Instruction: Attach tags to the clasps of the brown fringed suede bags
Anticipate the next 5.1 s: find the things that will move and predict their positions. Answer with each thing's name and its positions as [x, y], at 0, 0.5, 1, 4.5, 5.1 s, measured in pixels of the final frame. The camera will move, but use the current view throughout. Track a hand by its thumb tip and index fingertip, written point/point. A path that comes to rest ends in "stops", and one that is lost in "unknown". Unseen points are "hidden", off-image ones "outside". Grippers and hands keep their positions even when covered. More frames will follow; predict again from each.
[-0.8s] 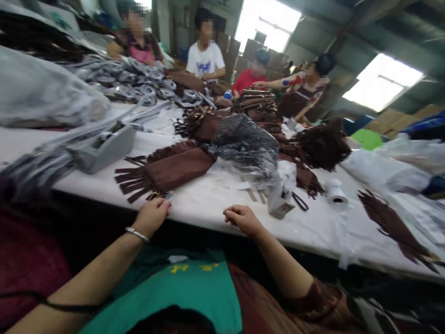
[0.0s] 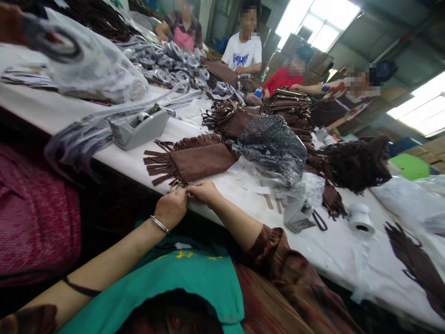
brown fringed suede bag: hidden hidden hidden [268, 66] [227, 129]
left hand: [187, 195]/[184, 196] [190, 192]/[188, 198] [191, 195]/[192, 197] [261, 35]/[256, 8] [215, 119]/[224, 102]
right hand: [187, 190]/[189, 195] [192, 195]/[189, 197] [193, 195]/[190, 196] [236, 191]/[228, 195] [252, 163]/[234, 171]

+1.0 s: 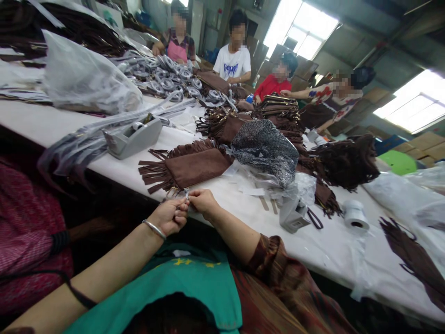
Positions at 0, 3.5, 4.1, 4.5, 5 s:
brown fringed suede bag: hidden [251, 76] [215, 135] [202, 170] [215, 113]
left hand: [186, 200]/[187, 202] [241, 51]/[236, 28] [203, 127]/[210, 111] [200, 195]/[207, 198] [195, 145]/[201, 138]
right hand: [188, 200]/[185, 201] [230, 193]/[222, 198] [240, 165]/[225, 174] [227, 163]/[219, 167] [225, 129]/[228, 124]

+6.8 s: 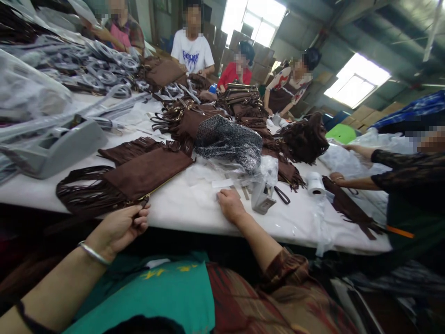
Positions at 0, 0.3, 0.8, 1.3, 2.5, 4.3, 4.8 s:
brown fringed suede bag: [147, 173] [144, 175] [137, 179] [136, 177] [144, 174] hidden [137, 178]
small white tissue tag: [222, 185] [218, 186] [213, 193] [176, 207] hidden hidden [160, 213]
left hand: [145, 208]/[148, 207] [160, 206]/[162, 206] [156, 210]/[157, 210] [160, 202]/[162, 208] [169, 205]/[161, 207] unknown
right hand: [221, 200]/[218, 199] [219, 197]/[220, 199] [216, 200]/[217, 202] [187, 204]/[188, 203] [206, 187]/[206, 192] [162, 205]/[164, 207] [160, 197]/[161, 202]

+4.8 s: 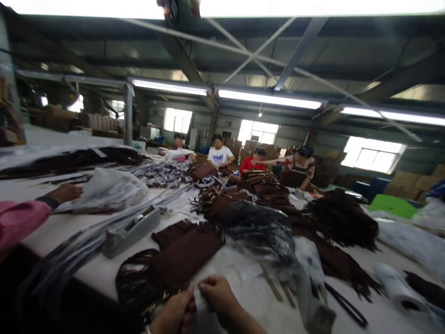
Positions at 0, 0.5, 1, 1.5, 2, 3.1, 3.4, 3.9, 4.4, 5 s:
small white tissue tag: [201, 302] [205, 316] [206, 331] outside [203, 333] [198, 313] [195, 309] [196, 320] [193, 312] [192, 306]
left hand: [194, 278]/[197, 297] [196, 300]/[198, 301] [196, 297]/[198, 294] [199, 296]/[197, 296] [200, 295]/[197, 295] [199, 297]/[196, 298] [196, 297]/[193, 298] [196, 304]/[193, 310] [191, 298]/[190, 302] [193, 292]/[191, 294]
right hand: [199, 283]/[198, 290] [206, 303]/[205, 310] [202, 314]/[203, 321] [198, 319]/[198, 321] [198, 313]/[197, 317] [196, 297]/[195, 310] [195, 302]/[194, 307] [194, 295]/[192, 299] [192, 291]/[193, 297] [197, 297]/[197, 303]

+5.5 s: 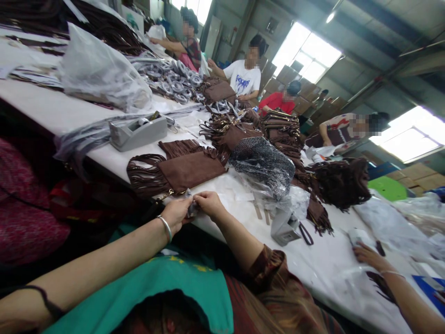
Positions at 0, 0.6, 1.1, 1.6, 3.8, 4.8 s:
brown fringed suede bag: [191, 171] [190, 171] [205, 177] [208, 179] hidden [203, 179]
small white tissue tag: [192, 207] [182, 194] [184, 195] [179, 199] hidden [184, 200]
left hand: [196, 196]/[195, 200] [182, 199]/[182, 201] [183, 192]/[187, 198] [184, 200]/[179, 204] unknown
right hand: [195, 198]/[192, 201] [194, 182]/[187, 175] [198, 194]/[194, 185] [183, 200]/[182, 202] [266, 234]/[265, 239] [183, 202]/[185, 207]

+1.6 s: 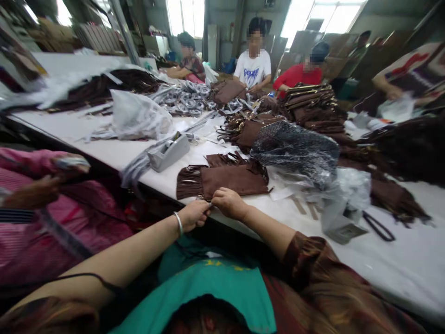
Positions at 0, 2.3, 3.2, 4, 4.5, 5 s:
right hand: [213, 204]/[212, 206] [311, 230]/[310, 235] [213, 206]/[216, 211] [217, 209]/[215, 213] [215, 209]/[214, 209] [218, 204]/[206, 203]

